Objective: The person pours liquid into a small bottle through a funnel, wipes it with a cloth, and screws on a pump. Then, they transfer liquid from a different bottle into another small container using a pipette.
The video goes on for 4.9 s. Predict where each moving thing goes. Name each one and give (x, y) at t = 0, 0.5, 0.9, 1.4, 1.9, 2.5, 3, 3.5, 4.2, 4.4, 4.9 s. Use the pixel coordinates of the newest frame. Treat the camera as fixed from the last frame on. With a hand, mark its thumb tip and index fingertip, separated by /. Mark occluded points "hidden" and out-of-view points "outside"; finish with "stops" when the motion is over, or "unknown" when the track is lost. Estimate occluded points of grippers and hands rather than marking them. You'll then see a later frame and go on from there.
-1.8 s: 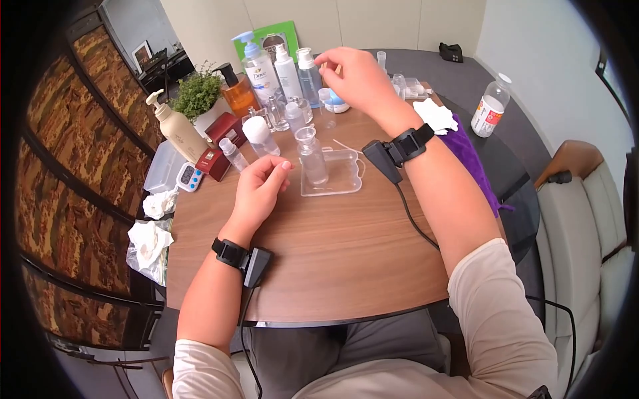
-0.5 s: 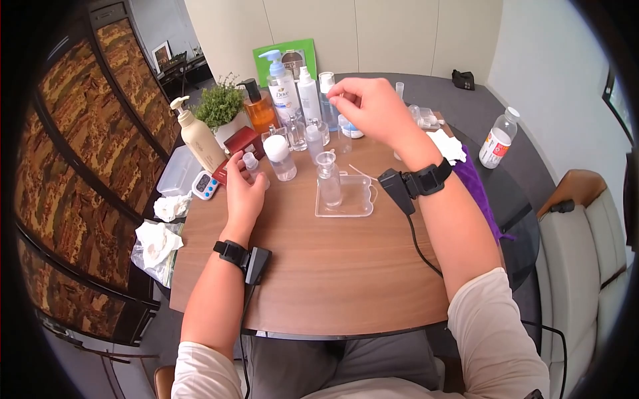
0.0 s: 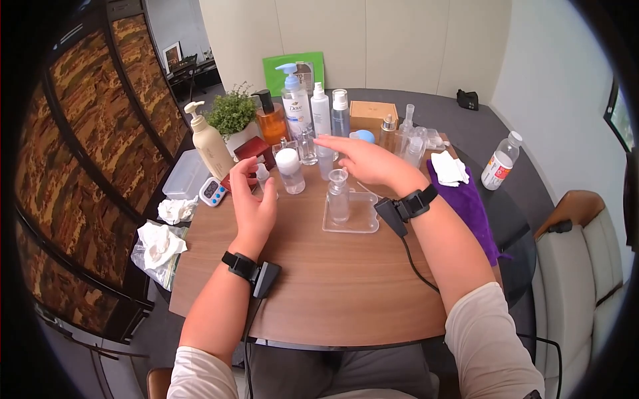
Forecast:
frosted plastic bottle: (326, 161) (337, 159) (376, 169) (342, 161) (338, 160) (338, 160) (338, 160) (338, 160) (355, 142) (352, 119) (296, 203)
small translucent bottle cap: (323, 146) hidden hidden hidden hidden (338, 148) (338, 148) (338, 148) (319, 165) (314, 171) (299, 185)
left hand: (270, 181)/(254, 158) (271, 182)/(253, 162) (276, 184)/(256, 165) (277, 184)/(261, 167) (282, 188)/(261, 171) (283, 188)/(264, 175) (284, 192)/(264, 179) (271, 185)/(257, 170) (265, 175)/(243, 159) (277, 185)/(260, 165) (313, 212)/(305, 195)
right hand: (343, 161)/(317, 141) (340, 156)/(331, 147) (371, 147)/(363, 136) (342, 157)/(338, 154) (343, 158)/(331, 149) (375, 99)/(367, 95) (368, 103)/(361, 100) (342, 155)/(331, 140) (352, 129)/(359, 127) (343, 103)/(354, 97) (291, 194)/(299, 186)

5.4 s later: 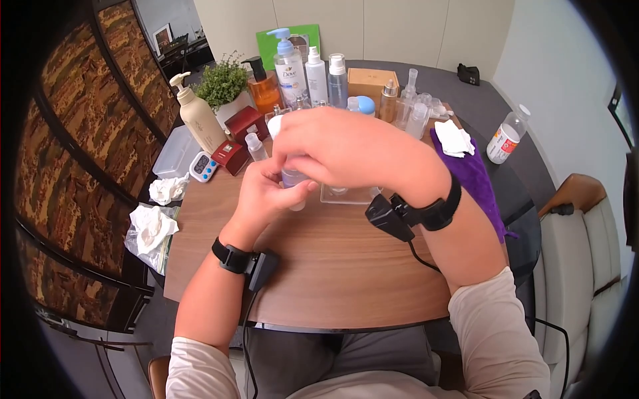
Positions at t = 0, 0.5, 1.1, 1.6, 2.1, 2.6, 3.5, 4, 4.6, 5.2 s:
frosted plastic bottle: (294, 186) (298, 183) (297, 179) (301, 175) (302, 173) (303, 167) (299, 146) (307, 151) (304, 148) (299, 146)
small translucent bottle cap: (295, 153) (298, 155) (354, 152) (388, 152) stops
left hand: (311, 183)/(307, 174) (312, 187)/(309, 177) (315, 182)/(308, 169) (315, 181)/(310, 160) (316, 188)/(303, 153) (313, 186)/(305, 165) (303, 166)/(292, 138) (308, 172)/(301, 141) (301, 168)/(293, 141) (297, 165)/(289, 141)
right hand: (298, 166)/(283, 158) (296, 164)/(282, 155) (392, 123)/(385, 122) (376, 120)/(365, 112) (353, 131)/(338, 119) (348, 139)/(343, 134) (347, 132)/(340, 129) stops

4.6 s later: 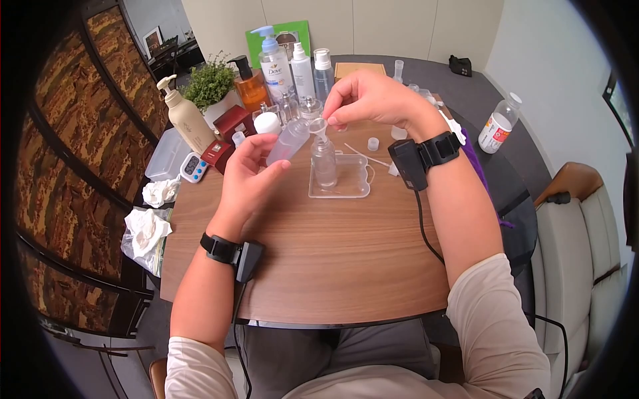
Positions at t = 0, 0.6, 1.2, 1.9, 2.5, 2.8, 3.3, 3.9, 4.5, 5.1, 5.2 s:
frosted plastic bottle: (288, 144) (282, 142) (280, 142) (278, 140) (276, 139) (275, 137) stops
left hand: (286, 164)/(278, 137) (282, 162)/(273, 138) (279, 159)/(269, 135) (277, 158)/(263, 125) (273, 155)/(255, 119) (270, 153)/(253, 119) (267, 152)/(251, 119) (262, 150)/(247, 117) stops

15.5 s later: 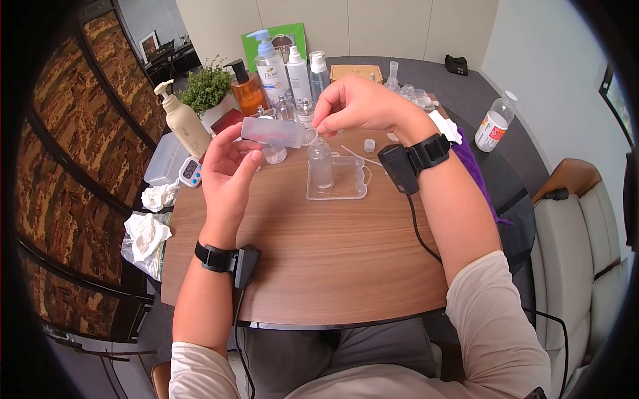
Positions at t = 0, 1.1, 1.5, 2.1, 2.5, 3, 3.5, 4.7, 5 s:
frosted plastic bottle: (275, 133) (277, 130) (278, 126) (293, 109) (300, 103) (301, 108) (303, 118) stops
small clear funnel: (310, 137) (312, 138) (312, 136) (317, 130) (316, 130) (317, 135) (319, 142) (319, 143) (321, 146)
left hand: (257, 153)/(244, 124) (258, 146)/(246, 117) (259, 131)/(250, 112) (281, 104)/(267, 84) (295, 97)/(281, 76) (309, 110)/(299, 85) (317, 119)/(296, 100) (310, 124)/(312, 95) (309, 128)/(306, 105)
right hand: (320, 130)/(317, 129) (323, 128)/(316, 128) (323, 128)/(316, 128) (328, 121)/(320, 120) (327, 121)/(322, 119) (327, 123)/(323, 123) (328, 130)/(325, 130) (331, 133)/(330, 131) (331, 135)/(336, 142)

